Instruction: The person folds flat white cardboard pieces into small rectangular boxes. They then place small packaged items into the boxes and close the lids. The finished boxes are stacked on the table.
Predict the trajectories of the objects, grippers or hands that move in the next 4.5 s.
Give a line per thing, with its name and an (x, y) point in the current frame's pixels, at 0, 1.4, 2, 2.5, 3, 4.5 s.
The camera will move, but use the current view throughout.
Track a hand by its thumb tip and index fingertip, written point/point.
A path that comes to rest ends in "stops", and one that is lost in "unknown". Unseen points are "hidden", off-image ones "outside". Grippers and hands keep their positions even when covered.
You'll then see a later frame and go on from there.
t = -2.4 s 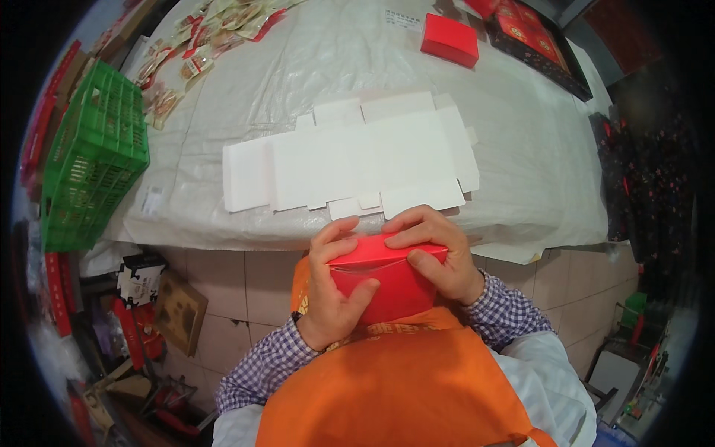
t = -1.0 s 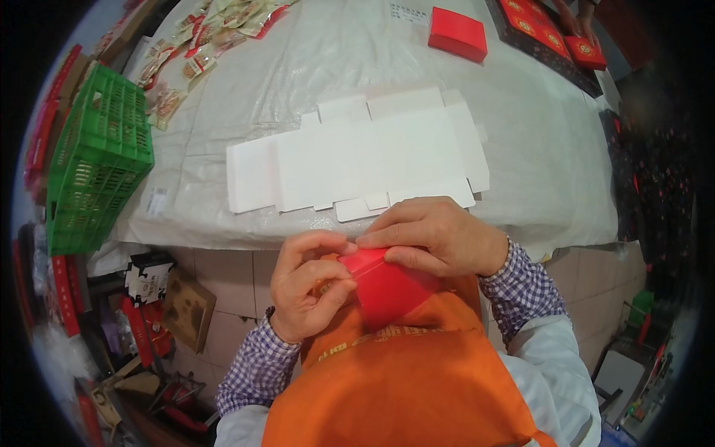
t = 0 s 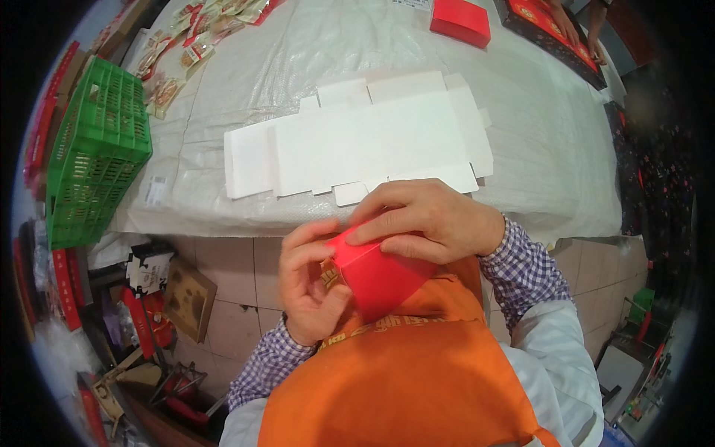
small red cardboard box: (382, 272) (519, 75) (534, 52) stops
white and red cardboard box blank: (364, 141) (364, 141) (364, 141) (361, 140) (358, 101) (369, 155)
left hand: (353, 277)/(338, 252) (342, 217)/(326, 179) (356, 204)/(336, 154) (355, 205)/(335, 157) (360, 197)/(347, 169) (327, 238)/(339, 214)
right hand: (386, 246)/(362, 238) (540, 103)/(524, 97) (440, 190)/(432, 140) (434, 181)/(432, 157) (429, 145)/(431, 151) (473, 138)/(465, 128)

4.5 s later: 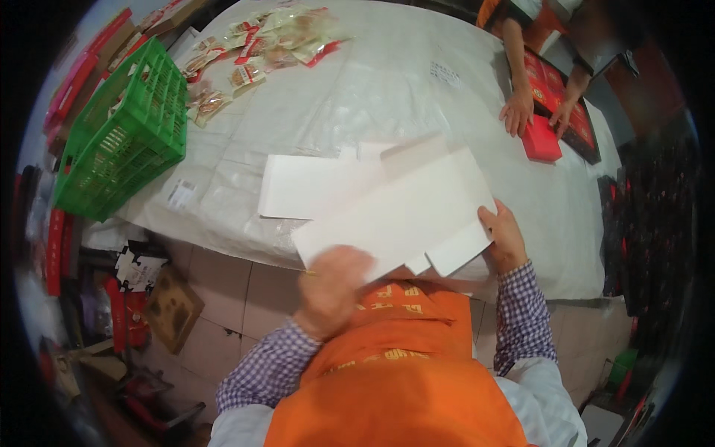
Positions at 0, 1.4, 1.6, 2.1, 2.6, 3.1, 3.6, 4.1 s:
white and red cardboard box blank: (397, 212) (410, 228) (402, 249) (394, 266) (395, 265) (393, 270) (391, 272) (387, 273)
left hand: (348, 277)/(367, 257) (391, 253)/(394, 215) (387, 272)/(390, 248) (377, 280)/(376, 267) (383, 283)/(380, 264) (379, 271)/(376, 254) (381, 271)/(383, 255) (380, 276)/(372, 253)
right hand: (478, 208)/(472, 198) (446, 199)/(431, 186) (439, 220)/(416, 202) (417, 280)/(422, 259) (430, 244)/(437, 230) (402, 229)/(392, 225) (392, 252)/(379, 233) (400, 262)/(387, 237)

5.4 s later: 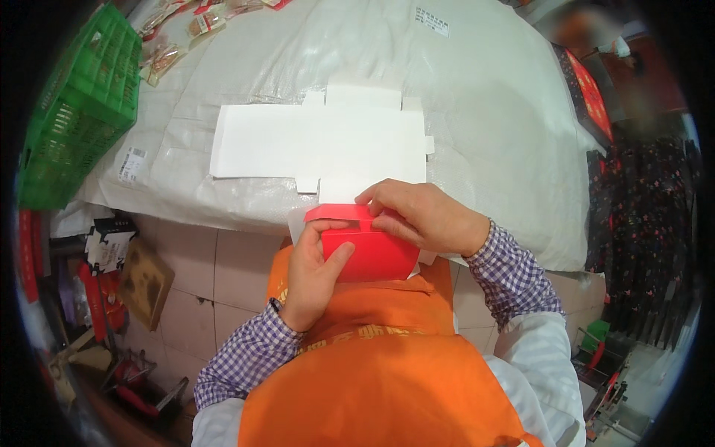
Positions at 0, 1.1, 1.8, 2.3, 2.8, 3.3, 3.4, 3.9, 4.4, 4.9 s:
white and red cardboard box blank: (364, 244) (363, 248) (363, 247) (357, 253) (356, 252) (355, 211) (370, 214) (350, 220) (356, 230) (360, 234)
left hand: (350, 245)/(344, 223) (328, 227)/(354, 226) (326, 231)/(342, 240) (317, 232)/(333, 223) (317, 223)/(336, 226) (339, 201)/(348, 202) (341, 197)/(349, 199) (347, 193)/(352, 197) (347, 201)/(352, 202) (346, 211)/(351, 211)
right hand: (380, 223)/(376, 210) (380, 233)/(374, 226) (387, 237)/(359, 225) (379, 253)/(345, 236) (391, 255)/(355, 230) (377, 252)/(351, 217) (375, 241)/(350, 220) (373, 254)/(352, 221) (391, 276)/(359, 233) (396, 269)/(371, 228)

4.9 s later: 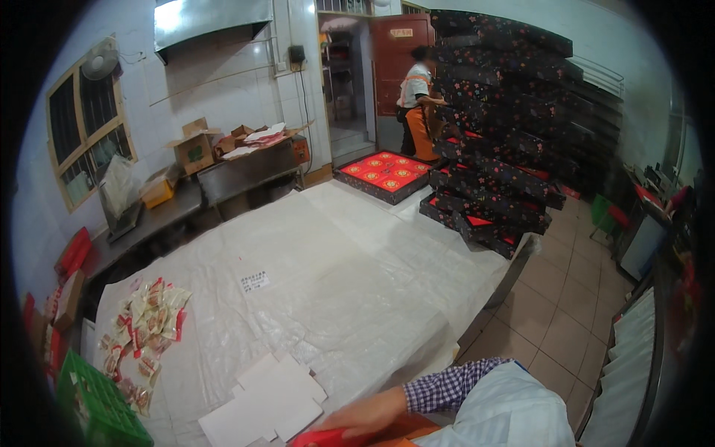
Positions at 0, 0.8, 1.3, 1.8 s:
white and red cardboard box blank: (320, 438) (331, 437) (276, 423) (266, 407)
left hand: (304, 433)/(314, 429) outside outside (267, 423)/(254, 408)
right hand: (345, 440)/(315, 433) (336, 406)/(328, 402) (305, 356)/(303, 356) (320, 385)/(316, 376)

